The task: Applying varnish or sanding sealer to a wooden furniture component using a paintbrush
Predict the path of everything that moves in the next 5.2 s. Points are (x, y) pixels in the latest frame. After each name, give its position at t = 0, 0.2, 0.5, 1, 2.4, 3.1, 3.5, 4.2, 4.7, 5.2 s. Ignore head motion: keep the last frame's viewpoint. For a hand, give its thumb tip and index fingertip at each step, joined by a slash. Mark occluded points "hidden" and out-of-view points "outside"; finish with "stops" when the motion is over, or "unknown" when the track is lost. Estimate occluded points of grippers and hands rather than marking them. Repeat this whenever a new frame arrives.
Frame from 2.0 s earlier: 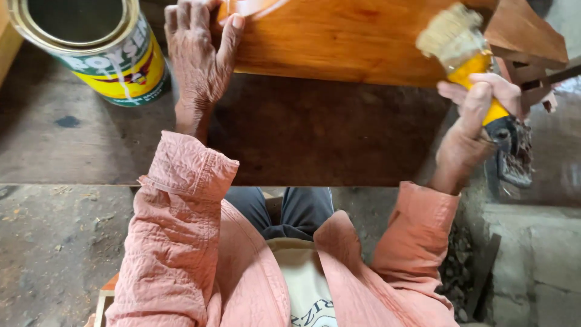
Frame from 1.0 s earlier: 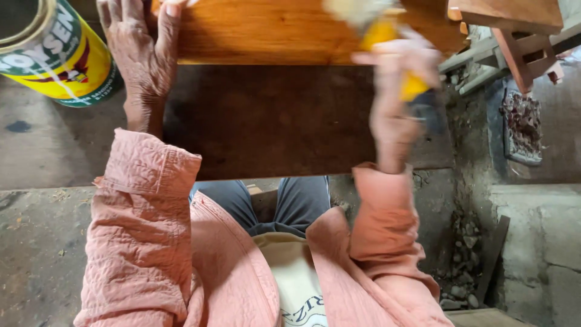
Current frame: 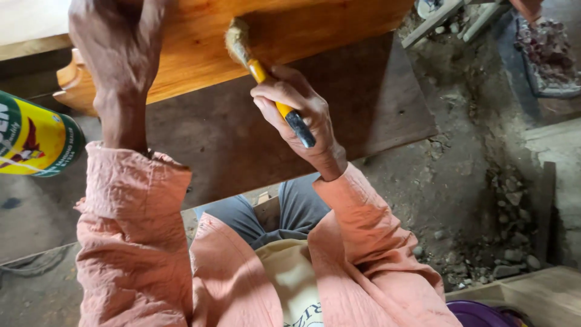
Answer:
yellow-handled paintbrush: (261, 76) (328, 56) (434, 43) (304, 53) (394, 21) (123, 87) (194, 51) (323, 19) (121, 78) (384, 4)
curved varnished wooden board: (259, 27) (250, 26) (255, 26) (242, 30) (228, 27) (202, 24) (203, 23) (199, 26) (208, 16) (228, 21)
left hand: outside/(123, 14) outside/(113, 21) outside/(115, 27) outside/(117, 25) (68, 35)/(93, 44) (67, 44)/(88, 36) (70, 44)/(86, 33) (72, 43)/(88, 35) (66, 45)/(85, 33) (73, 40)/(95, 29)
right hand: (264, 96)/(261, 91) (325, 70)/(314, 76) (437, 45)/(433, 45) (293, 69)/(287, 72) (404, 29)/(402, 26) (130, 108)/(120, 105) (199, 66)/(197, 73) (327, 31)/(327, 26) (125, 96)/(114, 94) (395, 11)/(390, 7)

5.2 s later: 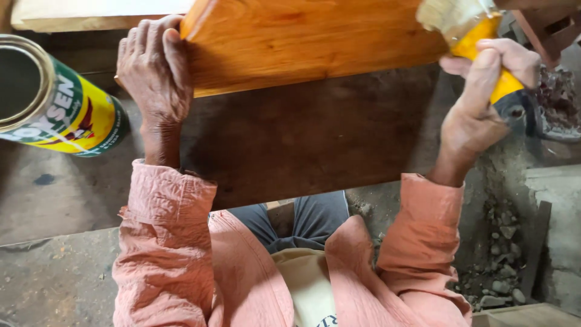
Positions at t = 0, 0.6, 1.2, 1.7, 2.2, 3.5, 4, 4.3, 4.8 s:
yellow-handled paintbrush: (479, 47) (356, 84) (302, 98) (274, 103) (244, 108) (415, 88) (312, 97) (454, 75) (454, 80)
curved varnished wooden board: (313, 36) (300, 35) (304, 29) (310, 22) (316, 19) (285, 23) (318, 25) (313, 25) (310, 29)
left hand: (171, 34)/(183, 25) (142, 43)/(163, 41) (143, 54)/(166, 39) (133, 52)/(163, 42) (142, 44)/(173, 26) (188, 51)/(192, 63) (193, 40)/(178, 29) (196, 42)/(178, 31) (200, 46)/(182, 35)
right hand: (492, 57)/(482, 50) (356, 100)/(343, 104) (307, 108)/(296, 110) unknown

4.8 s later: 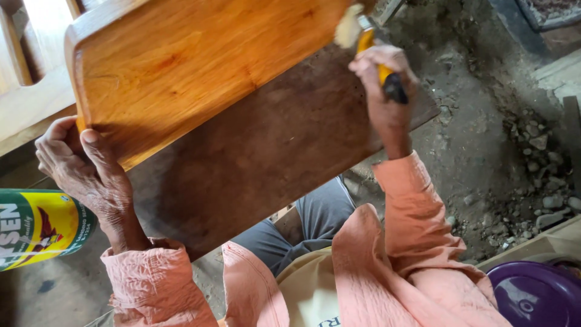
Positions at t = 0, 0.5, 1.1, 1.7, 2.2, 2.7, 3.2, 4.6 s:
yellow-handled paintbrush: (368, 45) (376, 43) (365, 41) (341, 66) (349, 59) (292, 91) (136, 193) (336, 55)
curved varnished wooden board: (200, 62) (200, 64) (198, 66) (197, 64) (200, 70) (213, 61) (180, 67) (204, 65)
left hand: (87, 135)/(78, 125) (87, 136)/(83, 130) (84, 139)/(80, 131) (86, 139)/(81, 127) (78, 141)/(76, 128) (59, 145)/(78, 130) (32, 156)/(69, 127) (86, 148)/(78, 131)
right hand: (364, 60)/(364, 61) (378, 51)/(373, 55) (361, 52)/(358, 53) (334, 74)/(339, 90) (349, 65)/(355, 65) (299, 100)/(297, 107) (141, 203)/(135, 204) (344, 57)/(343, 62)

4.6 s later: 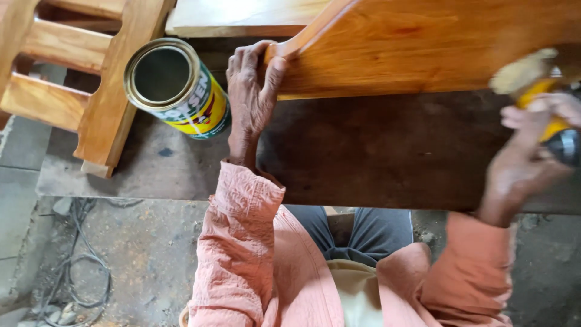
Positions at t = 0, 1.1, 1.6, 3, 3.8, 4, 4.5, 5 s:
yellow-handled paintbrush: (539, 98) outside (376, 87) outside outside outside outside outside
curved varnished wooden board: (422, 44) (414, 39) (431, 31) (443, 43) (430, 131) (427, 137) (419, 143) (411, 140)
left hand: (279, 62)/(273, 46) (256, 54)/(258, 41) (254, 56)/(266, 44) (406, 25)/outside (381, 155)/(382, 149) (377, 176)/(382, 171) (367, 195)/(386, 188) (366, 204)/(390, 194)
right hand: (549, 103)/(541, 108) outside (367, 106)/(369, 96) outside outside outside outside outside

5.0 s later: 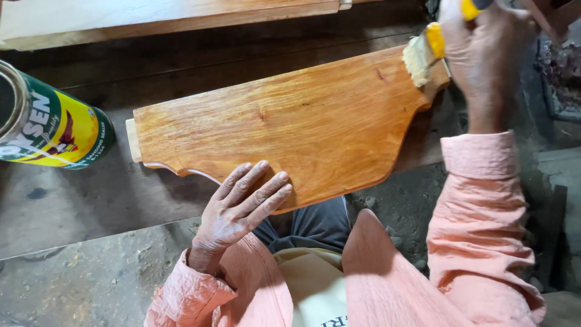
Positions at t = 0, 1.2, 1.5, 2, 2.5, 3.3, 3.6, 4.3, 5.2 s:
yellow-handled paintbrush: (440, 38) (356, 40) (333, 41) (101, 85) (215, 74) (406, 44) (218, 94) (141, 82) (96, 113)
curved varnished wooden board: (295, 129) (293, 130) (281, 135) (255, 134) (260, 135) (274, 135) (261, 143) (233, 145) (242, 148)
left hand: (266, 201)/(287, 185) (195, 178)/(133, 143) (195, 175)/(128, 143) (191, 176)/(128, 146) (190, 176)/(130, 144) (192, 180)/(128, 145) (193, 180)/(126, 150) (190, 181)/(124, 153) (189, 181)/(120, 156)

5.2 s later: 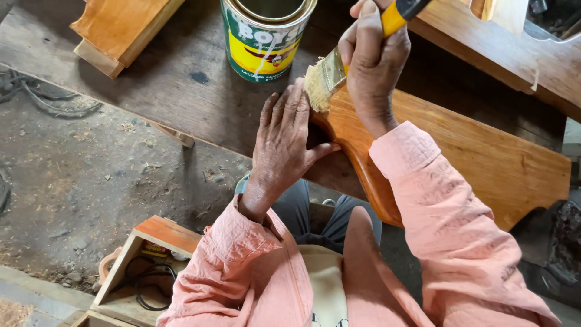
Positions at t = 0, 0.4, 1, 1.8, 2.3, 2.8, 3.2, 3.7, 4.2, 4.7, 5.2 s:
yellow-handled paintbrush: (359, 50) (442, 136) outside outside outside outside outside (483, 230) outside (421, 207) (540, 242)
curved varnished wooden board: (431, 153) (443, 155) (437, 158) (424, 157) (429, 154) (428, 157) (430, 156) (439, 157) (439, 157) (437, 150) (439, 152)
left hand: (342, 146)/(305, 89) (335, 147)/(332, 98) (341, 146)/(336, 102) (335, 146)/(334, 96) (339, 145)/(336, 95) (337, 142)/(334, 94) (339, 141)/(335, 94) (341, 142)/(335, 94) (340, 142)/(315, 83) stops
right hand: (373, 7)/(358, 18) (453, 110)/(439, 116) outside outside outside/(568, 171) outside outside (494, 213)/(479, 212) outside (423, 194)/(413, 185) (576, 232)/(551, 233)

